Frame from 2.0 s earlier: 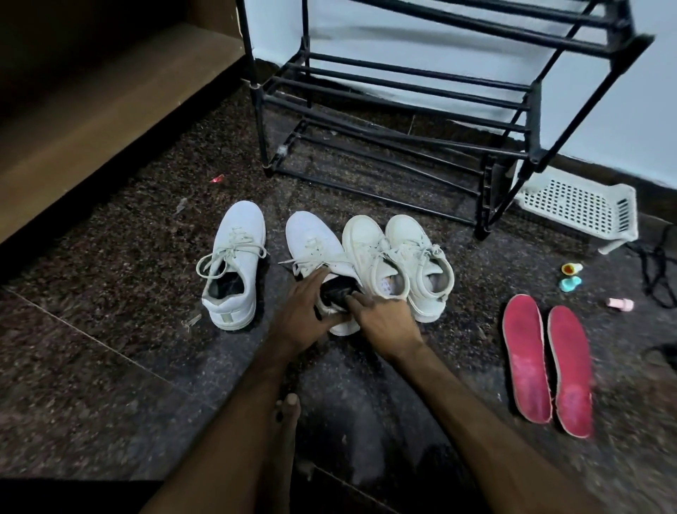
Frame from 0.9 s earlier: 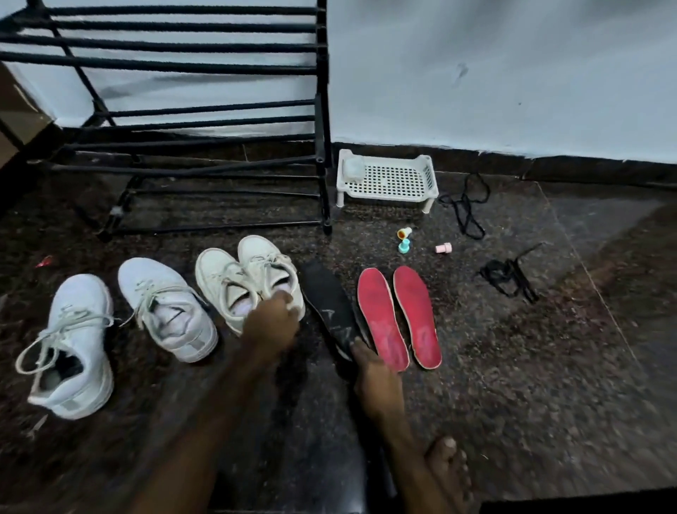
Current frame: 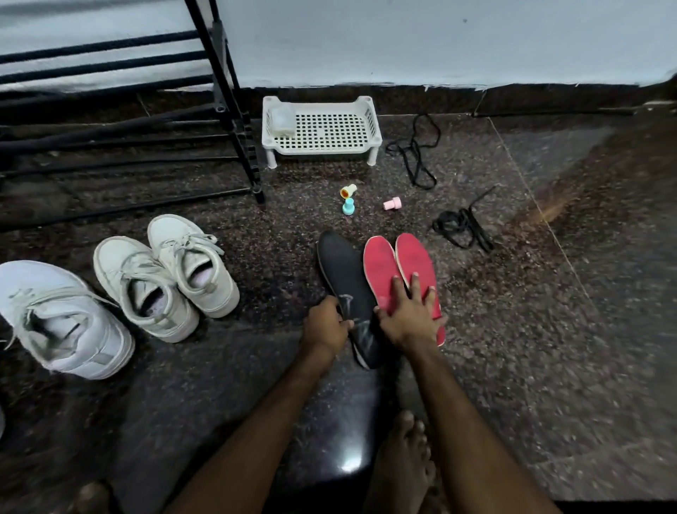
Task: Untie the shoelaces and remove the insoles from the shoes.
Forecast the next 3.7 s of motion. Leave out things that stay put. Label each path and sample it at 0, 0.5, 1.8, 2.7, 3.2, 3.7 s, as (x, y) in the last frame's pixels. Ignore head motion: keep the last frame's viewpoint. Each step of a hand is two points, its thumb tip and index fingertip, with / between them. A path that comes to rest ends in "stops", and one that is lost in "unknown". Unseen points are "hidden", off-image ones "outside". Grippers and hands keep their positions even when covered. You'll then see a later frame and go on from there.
red insole: (384, 281) (406, 284) hidden hidden hidden hidden
red insole: (420, 281) (441, 287) hidden hidden hidden hidden
left hand: (354, 323)/(340, 312) (348, 332)/(342, 324) outside outside unknown
right hand: (378, 309)/(395, 277) (396, 308)/(413, 282) outside outside outside outside

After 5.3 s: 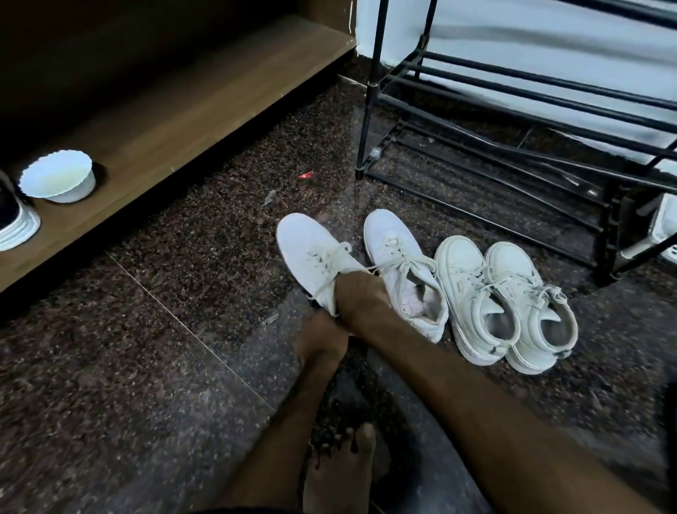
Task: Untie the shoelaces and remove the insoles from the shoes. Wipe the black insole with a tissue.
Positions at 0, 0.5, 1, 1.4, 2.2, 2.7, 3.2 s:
black insole: hidden hidden (351, 296) (348, 318) (574, 394) (524, 388) (514, 391)
white lace-up sneaker: (322, 265) (311, 275) (345, 275) (341, 270) (339, 277) (337, 282) (337, 282)

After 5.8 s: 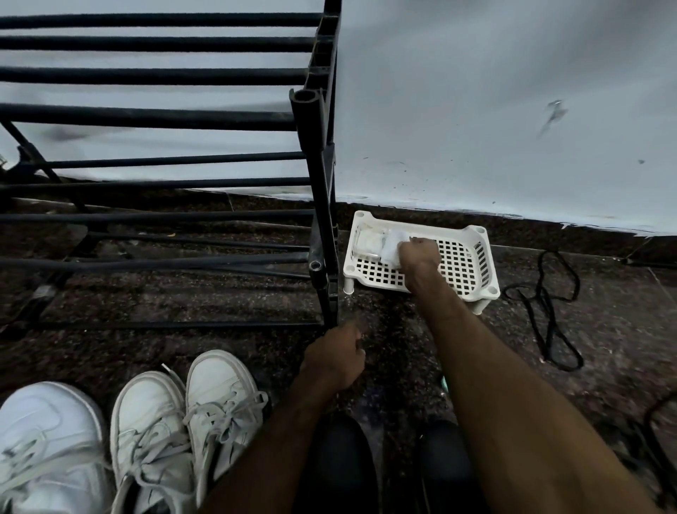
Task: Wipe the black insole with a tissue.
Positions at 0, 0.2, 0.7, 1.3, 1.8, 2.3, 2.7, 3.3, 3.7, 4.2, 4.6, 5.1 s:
black insole: (341, 472) (341, 472) (343, 504) (357, 489) (368, 507) (365, 472) (342, 438) (358, 452) (328, 434) (288, 423) (359, 453) (336, 428)
white tissue: (392, 248) (397, 251) (400, 493) outside outside outside hidden hidden hidden hidden hidden hidden
left hand: (363, 347)/(359, 336) (354, 366)/(348, 362) (332, 482)/(307, 458) outside/(375, 513) outside outside outside unknown
right hand: (399, 244)/(402, 242) (395, 252)/(408, 246) (401, 496)/(398, 481) outside outside outside unknown

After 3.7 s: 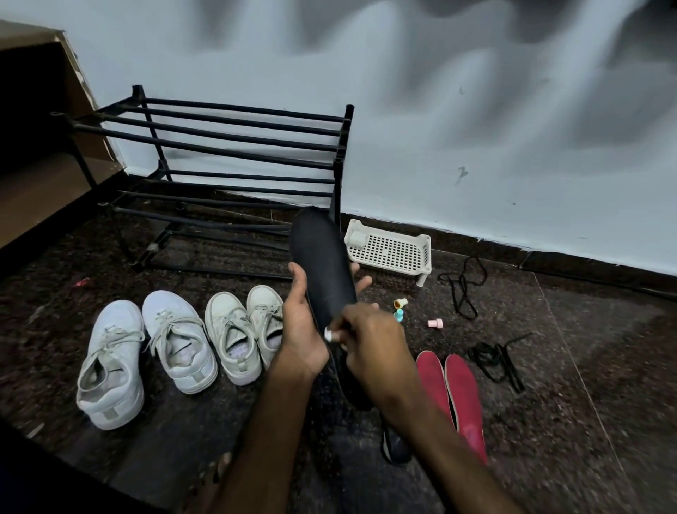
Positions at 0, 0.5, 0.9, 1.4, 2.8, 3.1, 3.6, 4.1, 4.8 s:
black insole: (330, 302) (314, 297) (346, 306) (335, 301) (313, 267) (272, 245) (269, 243) (276, 232) (288, 247)
white tissue: (330, 335) (319, 356) (330, 271) (324, 299) (315, 258) (302, 330) (313, 301) (312, 274) (351, 285)
left hand: (295, 264)/(346, 262) (276, 261)/(331, 258) (313, 263)/(359, 264) (308, 253)/(354, 266) (273, 232)/(335, 229) (230, 231)/(300, 212) (227, 231)/(295, 210) (230, 216)/(311, 208) (233, 220)/(314, 213)
right hand: (347, 340)/(332, 334) (332, 359)/(326, 356) (337, 271)/(334, 269) (339, 303)/(328, 299) (342, 265)/(321, 239) (316, 329)/(308, 316) (335, 309)/(314, 278) (335, 274)/(318, 237) (353, 274)/(348, 270)

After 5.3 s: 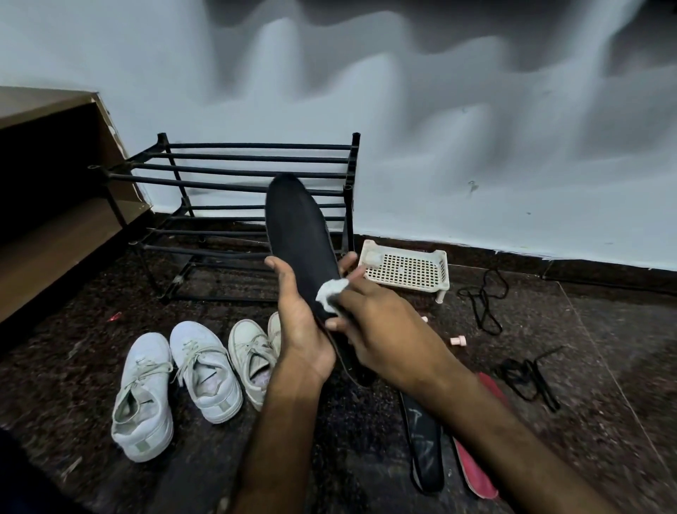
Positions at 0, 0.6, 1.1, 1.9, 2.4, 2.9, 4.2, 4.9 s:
black insole: (315, 276) (352, 296) (356, 293) (276, 253) (286, 261) (371, 300) (253, 242) (269, 251)
white tissue: (332, 294) (340, 267) (340, 268) (331, 351) (341, 343) (350, 183) (393, 307) (364, 303)
left hand: (272, 257)/(350, 254) (308, 257)/(374, 260) (317, 260)/(381, 265) (245, 253)/(295, 217) (251, 256)/(302, 231) (350, 269)/(372, 264) (223, 240)/(272, 210) (244, 247)/(290, 215)
right hand: (333, 319)/(330, 307) (341, 266)/(343, 266) (351, 274)/(350, 270) (330, 355)/(334, 357) (341, 346)/(344, 346) (353, 183)/(355, 181) (391, 291)/(393, 290) (376, 312)/(372, 300)

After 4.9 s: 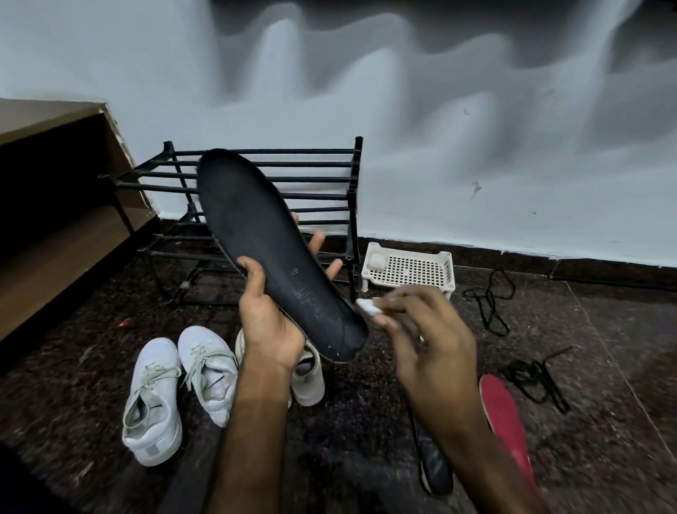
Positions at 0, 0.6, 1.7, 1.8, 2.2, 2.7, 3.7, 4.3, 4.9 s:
black insole: (432, 456) (432, 456) (433, 407) (433, 408) (433, 367) (401, 340) (378, 292) (401, 296) (368, 282)
black insole: hidden (354, 322) (398, 451) stops
white tissue: (369, 306) (443, 383) (460, 451) (456, 451) (448, 405) (415, 370) (370, 304) (377, 291) (362, 307)
left hand: (251, 253)/(296, 221) (318, 297)/(334, 310) (421, 413)/(405, 411) (424, 424)/(409, 420) (421, 390)/(417, 391) (355, 310)/(407, 312) (349, 275)/(408, 275) (360, 273)/(407, 273) (344, 269)/(408, 269)
right hand: (382, 316)/(378, 303) (445, 381)/(442, 375) (462, 450)/(459, 447) (458, 451)/(455, 448) (448, 404)/(446, 400) (418, 363)/(416, 358) (392, 333)/(379, 305) (402, 310)/(381, 280) (376, 344)/(366, 301)

